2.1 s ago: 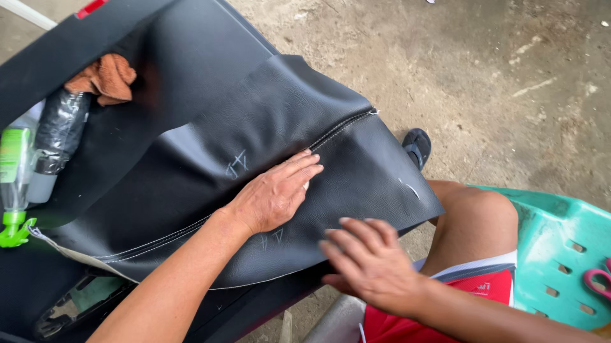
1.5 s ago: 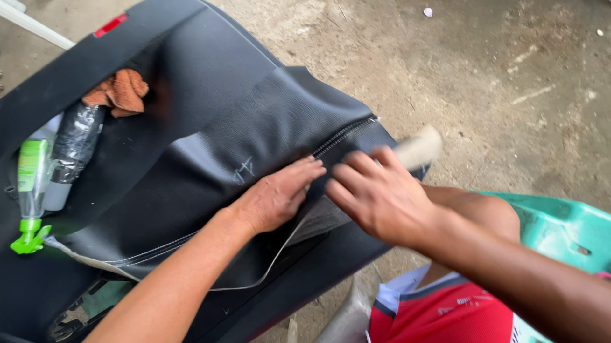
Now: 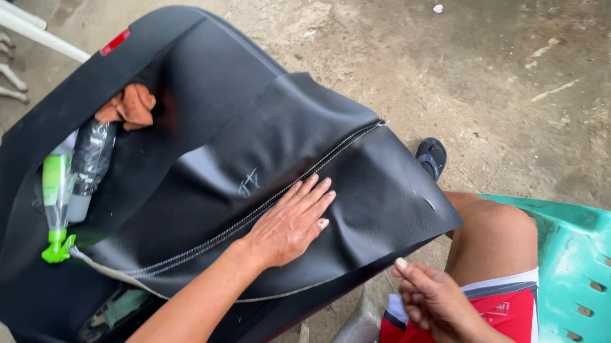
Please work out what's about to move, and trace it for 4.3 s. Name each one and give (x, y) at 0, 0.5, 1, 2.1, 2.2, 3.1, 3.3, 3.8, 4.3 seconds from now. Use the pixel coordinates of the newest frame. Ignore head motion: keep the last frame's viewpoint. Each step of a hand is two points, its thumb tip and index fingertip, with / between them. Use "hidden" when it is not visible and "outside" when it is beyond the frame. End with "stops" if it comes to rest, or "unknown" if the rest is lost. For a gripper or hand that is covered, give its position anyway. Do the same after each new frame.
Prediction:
left hand: (322, 224)/(329, 193) (326, 237)/(329, 197) (331, 254)/(330, 198) (278, 257)/(280, 224) (282, 257)/(285, 225) (354, 229)/(366, 196) (356, 233)/(372, 204) (381, 234)/(394, 193) (353, 224)/(345, 177)
right hand: (395, 263)/(394, 272) (430, 221)/(441, 220) (442, 210)/(448, 185) (275, 249)/(269, 218) (302, 249)/(294, 219) (381, 138)/(398, 138) (386, 137)/(401, 138) (415, 181)/(422, 187) (378, 192)/(374, 161)

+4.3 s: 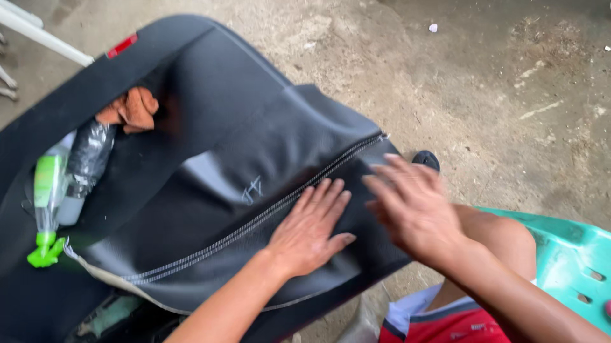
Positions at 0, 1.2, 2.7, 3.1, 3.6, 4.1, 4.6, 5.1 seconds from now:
black stitched leather cover: (269, 210) (261, 217) (260, 242) (254, 239) (259, 235) (261, 246) (264, 249) (270, 245)
left hand: (351, 240)/(344, 194) (150, 286)/(110, 301) (161, 287)/(163, 289) (145, 288)/(146, 291) (171, 281)/(179, 275) (177, 280)/(185, 272) stops
right hand: (376, 209)/(373, 180) (274, 291)/(247, 241) outside/(157, 304) outside/(138, 307) (181, 302)/(129, 297) (177, 303)/(137, 298) (175, 308)/(132, 303) (172, 311)/(124, 304)

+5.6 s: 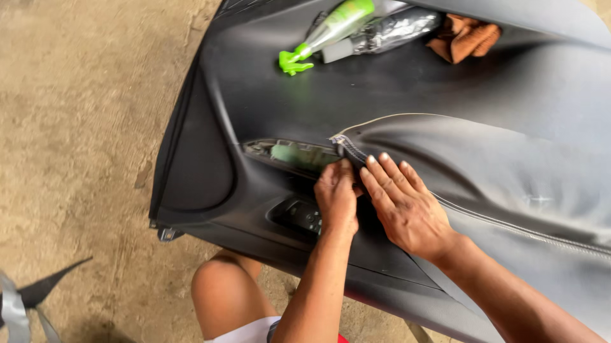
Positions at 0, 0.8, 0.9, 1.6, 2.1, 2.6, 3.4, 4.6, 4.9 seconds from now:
black stitched leather cover: (511, 227) (511, 222) (519, 222) (514, 223) (511, 233) (514, 220) (509, 224) (548, 231) (568, 236)
left hand: (346, 163)/(354, 164) (349, 151)/(353, 151) (350, 150)/(355, 150) (355, 149)/(357, 149) (356, 163)/(343, 149) (506, 286)/(518, 243) (504, 302)/(526, 257) (369, 196)/(366, 194) (384, 203)/(383, 195)
right hand: (380, 206)/(367, 170) (566, 314)/(604, 278) (523, 293)/(558, 253) (429, 242)/(443, 206) outside (516, 275)/(524, 245) (514, 300)/(540, 264) (538, 268)/(551, 252) (602, 307)/outside

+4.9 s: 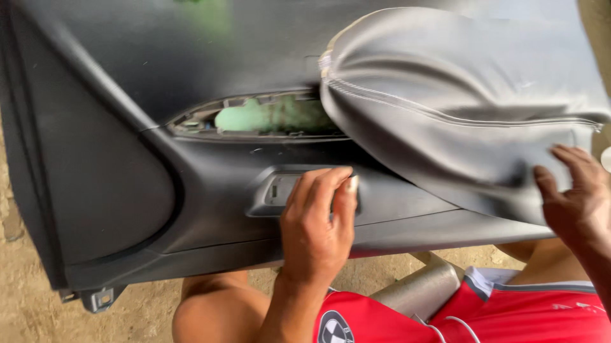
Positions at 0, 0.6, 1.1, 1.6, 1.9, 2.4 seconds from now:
black stitched leather cover: (496, 122) (450, 130) (487, 121) (492, 115) (515, 117) (491, 102)
left hand: (352, 182)/(346, 172) (522, 180)/(508, 147) (526, 192)/(499, 180) (524, 138)/(510, 135) (565, 107)/(557, 98) (556, 64)/(536, 60)
right hand: (543, 174)/(558, 153) (597, 201)/(597, 192) outside outside outside/(596, 126) (563, 160)/(544, 157)

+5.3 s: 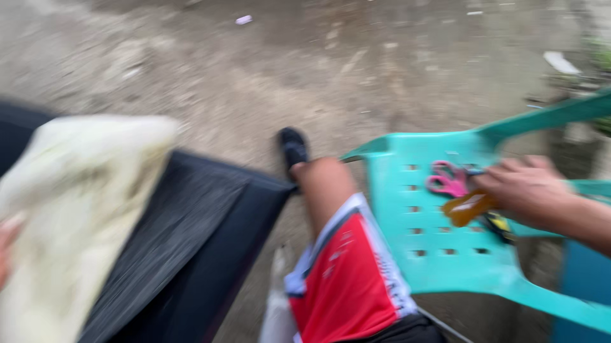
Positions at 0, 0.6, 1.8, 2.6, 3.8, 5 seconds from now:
black stitched leather cover: (67, 224) (78, 239) (65, 251) (62, 253) (78, 251) (78, 247)
plastic bottle of amber glue with red cap: (475, 205) (184, 219) (100, 194) (127, 174) (141, 247) (153, 230)
left hand: (58, 196)/(36, 187) (46, 193)/(36, 199) (45, 186)/(41, 197) (39, 190)/(32, 199) (55, 192)/(50, 192) (52, 196)/(47, 197)
right hand: (472, 197)/(456, 179) (189, 241)/(174, 196) (93, 226)/(102, 199) (111, 206)/(119, 186) (119, 260)/(134, 233) (130, 243)/(138, 219)

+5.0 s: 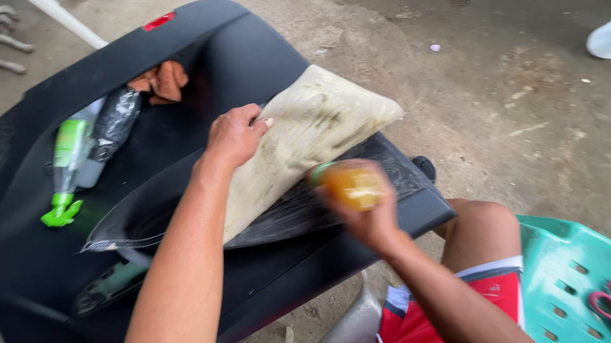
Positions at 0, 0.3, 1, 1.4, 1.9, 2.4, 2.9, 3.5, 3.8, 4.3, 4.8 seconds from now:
black stitched leather cover: (263, 167) (267, 165) (262, 169) (262, 169) (243, 155) (271, 181) (289, 199) (286, 186) (287, 191) (282, 185) (293, 185)
plastic bottle of amber glue with red cap: (347, 183) (364, 192) (338, 218) (340, 216) outside outside outside hidden hidden hidden hidden
left hand: (271, 120)/(262, 119) (273, 122)/(263, 123) (270, 122)/(259, 123) (267, 123)/(258, 122) (266, 135)/(260, 129) (307, 227)/(301, 218) (347, 246)/(344, 237) (348, 237)/(348, 234) (346, 239)/(348, 236) (357, 246)/(353, 237) (353, 243)/(350, 236)
right hand: (327, 184)/(340, 168) (346, 199)/(357, 186) (341, 224)/(328, 204) (347, 223)/(326, 211) outside outside (560, 291)/(551, 277) (564, 212)/(532, 183) (376, 170)/(356, 161) (270, 221)/(261, 212) (357, 187)/(347, 171)

